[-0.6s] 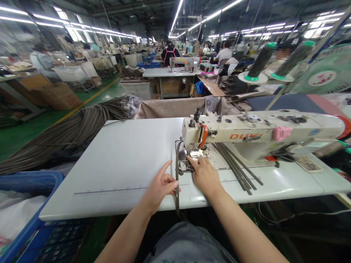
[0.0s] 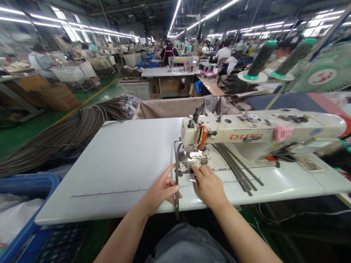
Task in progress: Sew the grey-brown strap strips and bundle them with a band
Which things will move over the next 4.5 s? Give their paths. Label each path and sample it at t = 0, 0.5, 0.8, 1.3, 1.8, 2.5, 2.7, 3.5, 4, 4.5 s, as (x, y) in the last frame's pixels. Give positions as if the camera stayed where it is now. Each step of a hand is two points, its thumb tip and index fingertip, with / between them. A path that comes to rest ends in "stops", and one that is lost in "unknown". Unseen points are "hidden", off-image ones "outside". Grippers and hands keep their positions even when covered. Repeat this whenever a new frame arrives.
long grey-brown strap: (177, 186) (177, 186) (178, 188) (177, 189) (177, 193) (178, 195) (177, 195) (176, 196) (177, 195) (174, 196)
pink thread snips: (193, 180) (195, 180) (197, 179) (196, 187) (189, 194) (188, 190) (189, 193) (190, 197) (186, 204) (190, 200)
left hand: (180, 185)/(175, 165) (182, 187)/(182, 173) (182, 186)/(179, 167) (178, 186)/(175, 192) (178, 191)/(176, 200) (177, 199)/(177, 207) (176, 198)/(176, 206) (175, 198)/(175, 206) (176, 199)/(175, 208) (172, 199)/(173, 209)
right hand: (197, 177)/(193, 166) (199, 178)/(194, 168) (201, 179)/(194, 171) (196, 189)/(193, 184) (189, 194)/(189, 193) (188, 192)/(188, 196) (189, 194)/(190, 198) (189, 200)/(192, 203) (187, 206)/(191, 208) (190, 202)/(193, 207)

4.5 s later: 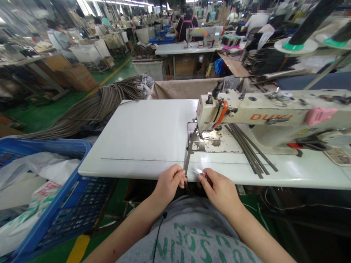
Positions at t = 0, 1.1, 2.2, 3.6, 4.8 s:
long grey-brown strap: (186, 168) (188, 170) (178, 166) (185, 168) (186, 170)
pink thread snips: (201, 173) (203, 172) (193, 169) (199, 166) (195, 173)
left hand: (184, 170)/(184, 178) (187, 178)/(179, 169) (178, 168)/(178, 167) (186, 171)/(184, 171) (186, 173)/(186, 174)
right hand: (200, 175)/(202, 179) (199, 172)/(201, 177) (193, 169)/(193, 173) (195, 167)/(193, 163) (189, 165)/(187, 168)

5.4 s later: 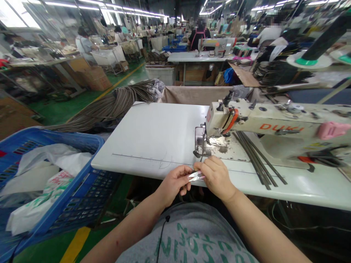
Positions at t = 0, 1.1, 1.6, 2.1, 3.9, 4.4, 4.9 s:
pink thread snips: (197, 176) (201, 173) (206, 167) (250, 150) (277, 141) stops
bunch of grey-brown strips: (256, 159) (256, 159) (256, 159) (256, 159) (255, 153) (248, 148) (250, 155)
right hand: (197, 168)/(194, 169) (200, 172)/(202, 178) (207, 167)/(207, 174) (250, 159)/(247, 157) (265, 163)/(277, 160) (250, 164)/(258, 161) (244, 169)/(250, 168)

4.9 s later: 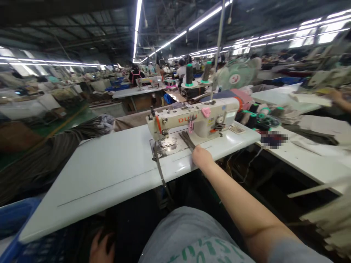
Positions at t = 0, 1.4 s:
bunch of grey-brown strips: (189, 142) (182, 163)
left hand: (108, 236)/(112, 232) (153, 138)/(155, 140)
right hand: (189, 152)/(192, 150) (171, 171)/(177, 171)

